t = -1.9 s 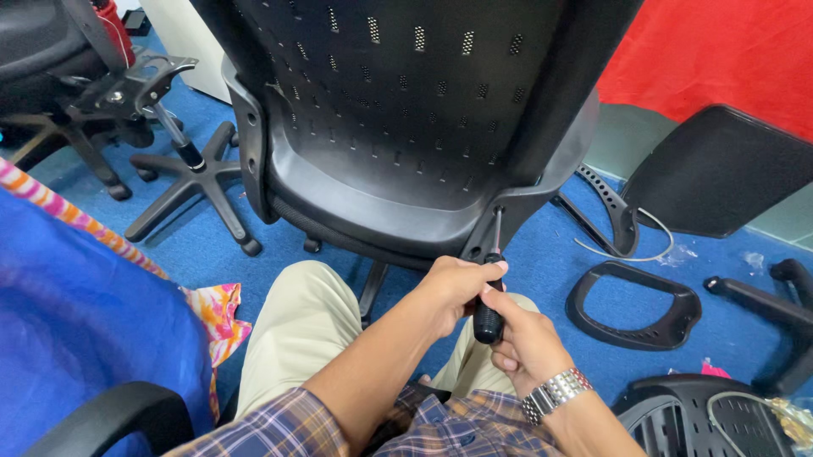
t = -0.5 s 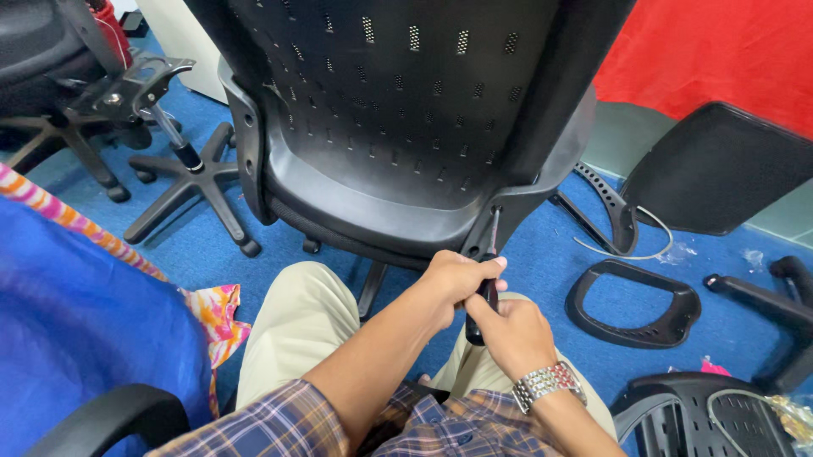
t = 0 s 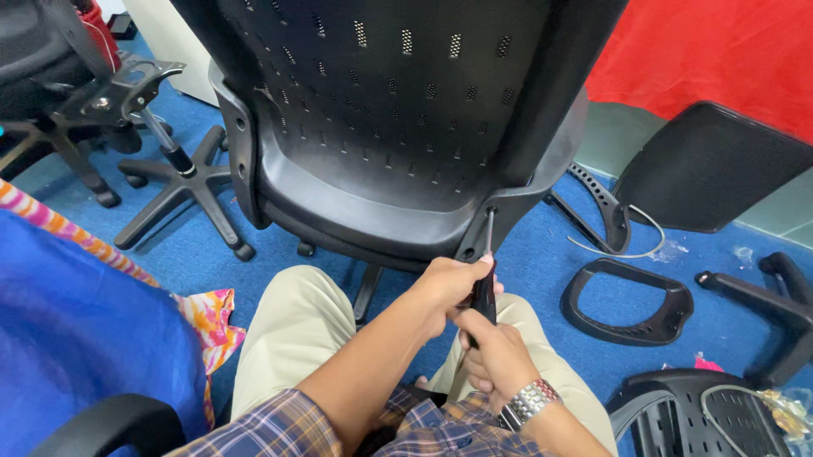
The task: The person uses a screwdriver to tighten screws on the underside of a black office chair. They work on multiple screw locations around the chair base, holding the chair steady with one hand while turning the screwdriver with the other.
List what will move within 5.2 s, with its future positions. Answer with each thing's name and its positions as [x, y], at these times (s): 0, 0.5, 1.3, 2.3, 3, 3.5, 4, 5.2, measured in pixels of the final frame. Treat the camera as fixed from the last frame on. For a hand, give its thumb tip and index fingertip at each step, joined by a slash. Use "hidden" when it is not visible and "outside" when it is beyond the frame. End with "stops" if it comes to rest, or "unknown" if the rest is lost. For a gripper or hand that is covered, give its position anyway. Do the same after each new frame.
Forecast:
black-handled screwdriver: [485, 284] [493, 284] [487, 288] [504, 281] [501, 281] [503, 282] [497, 281] [485, 282]
left hand: [493, 255]/[497, 281] [494, 254]/[507, 278] [501, 263]/[499, 279] [507, 240]/[519, 267] [504, 254]/[510, 272] [505, 253]/[513, 274] [498, 255]/[514, 275] [488, 252]/[495, 274]
right hand: [458, 314]/[470, 341] [480, 289]/[481, 324] [473, 298]/[489, 340] [510, 269]/[495, 309] [493, 275]/[497, 317] [500, 274]/[496, 304] [510, 280]/[486, 302] [482, 292]/[498, 308]

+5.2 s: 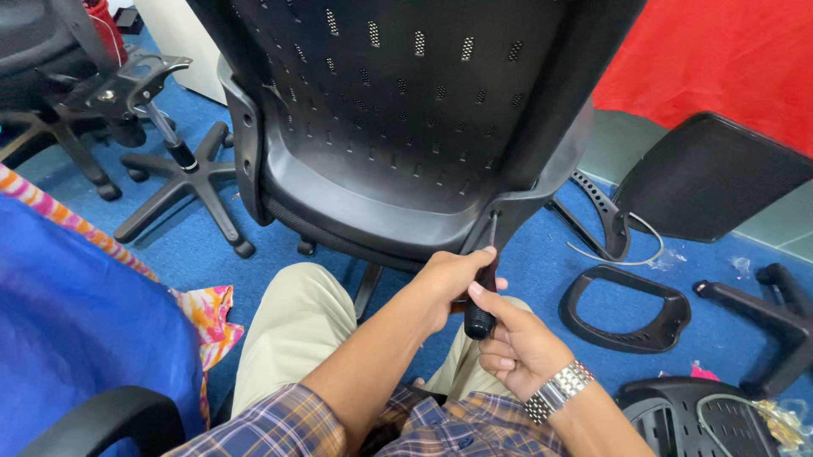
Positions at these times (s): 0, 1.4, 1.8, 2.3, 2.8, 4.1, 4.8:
right hand: [483, 291]/[499, 308] [501, 283]/[483, 305] [483, 289]/[478, 313] [483, 282]/[488, 305] [480, 284]/[499, 308] [500, 280]/[486, 304] [488, 283]/[487, 305]

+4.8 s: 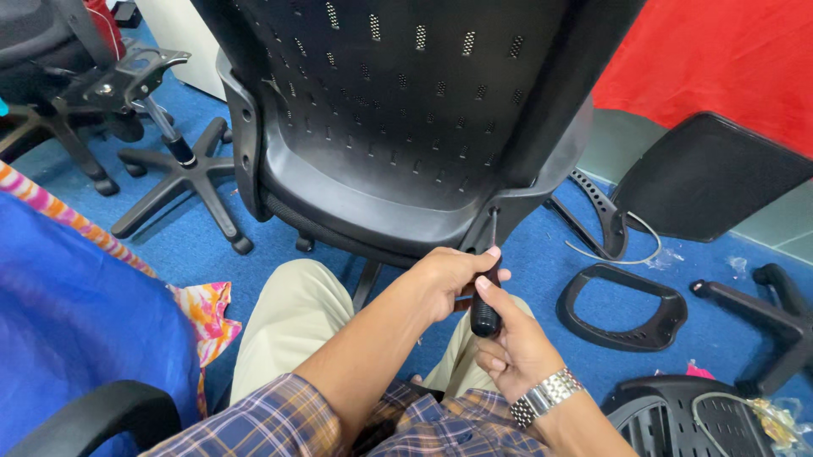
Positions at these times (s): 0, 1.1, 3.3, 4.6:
black-handled screwdriver: [488, 282] [472, 279] [511, 318] [507, 248]
black office chair with perforated back: [400, 133] [400, 133] [388, 130] [381, 147]
left hand: [494, 252]/[495, 267] [483, 253]/[488, 270] outside [258, 191]/[232, 183]
right hand: [487, 280]/[485, 302] [482, 295]/[492, 315] [504, 310]/[507, 351] [510, 227]/[515, 251]

